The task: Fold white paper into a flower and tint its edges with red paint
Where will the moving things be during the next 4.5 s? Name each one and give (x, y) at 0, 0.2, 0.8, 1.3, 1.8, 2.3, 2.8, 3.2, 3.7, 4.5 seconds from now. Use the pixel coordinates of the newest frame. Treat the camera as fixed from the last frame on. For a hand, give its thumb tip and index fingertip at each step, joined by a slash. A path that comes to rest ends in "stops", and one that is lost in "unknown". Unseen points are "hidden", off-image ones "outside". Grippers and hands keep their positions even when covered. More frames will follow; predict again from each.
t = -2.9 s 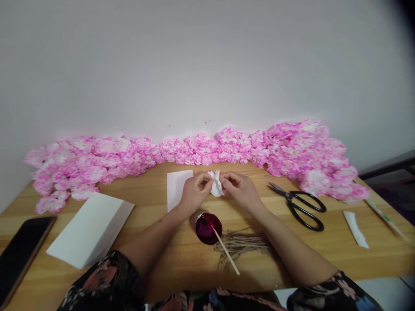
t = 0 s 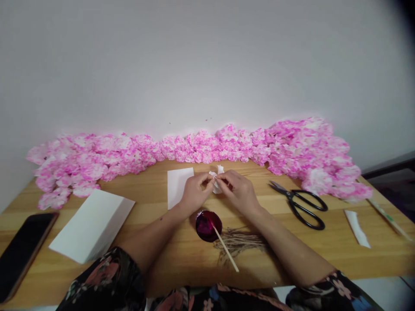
right hand: (220, 180)/(215, 181) (221, 177)/(219, 179) (223, 172)/(223, 177) (218, 179)/(222, 185) (218, 182)/(219, 185) (225, 171)/(226, 179) (218, 181)/(221, 186) (221, 176)/(224, 183) (218, 181)/(225, 186) (224, 172)/(224, 176)

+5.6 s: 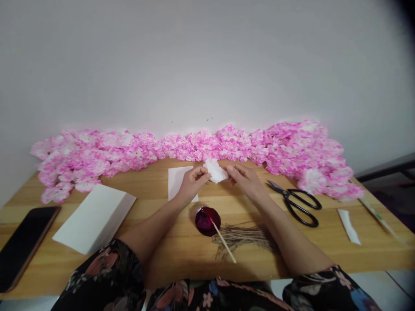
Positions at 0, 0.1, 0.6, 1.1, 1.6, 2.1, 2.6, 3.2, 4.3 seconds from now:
left hand: (213, 175)/(209, 177) (212, 174)/(208, 177) (216, 178)/(212, 181) (214, 176)/(211, 180) (216, 177)/(211, 185) (211, 174)/(212, 180) (214, 178)/(219, 177) (216, 178)/(220, 179) (213, 178)/(214, 180)
right hand: (225, 169)/(225, 175) (223, 172)/(224, 178) (221, 174)/(220, 176) (223, 171)/(222, 177) (220, 176)/(218, 178) (231, 171)/(225, 171) (253, 228)/(247, 239) (226, 175)/(221, 175) (222, 180)/(212, 177)

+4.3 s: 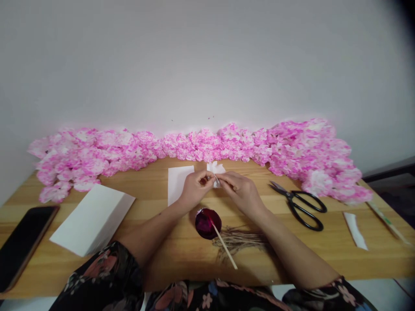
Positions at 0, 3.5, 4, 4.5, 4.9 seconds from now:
left hand: (213, 179)/(215, 181) (208, 178)/(207, 156) (211, 179)/(211, 157) (213, 181)/(215, 161) (211, 178)/(209, 158)

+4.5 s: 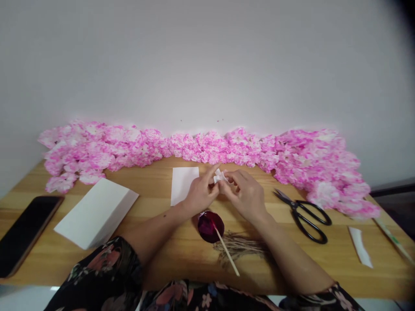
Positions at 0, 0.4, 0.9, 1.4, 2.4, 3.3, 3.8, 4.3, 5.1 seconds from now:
white paper flower: (219, 177) (222, 176) (221, 181) (224, 179) (224, 180) (222, 184) (224, 180) (224, 180) (219, 185)
left hand: (218, 184)/(221, 165) (217, 181)/(216, 161) (217, 180)/(216, 161) (217, 181)/(216, 178) (218, 177)/(217, 178) (221, 178)/(216, 180) (220, 178)/(221, 182) (218, 175)/(218, 178) (217, 174)/(215, 181)
right hand: (224, 181)/(223, 178) (234, 174)/(233, 170) (226, 180)/(223, 178) (230, 179)/(226, 180) (225, 183)/(226, 183) (223, 185)/(222, 183) (229, 177)/(229, 184) (235, 172)/(231, 177) (226, 189)/(219, 184)

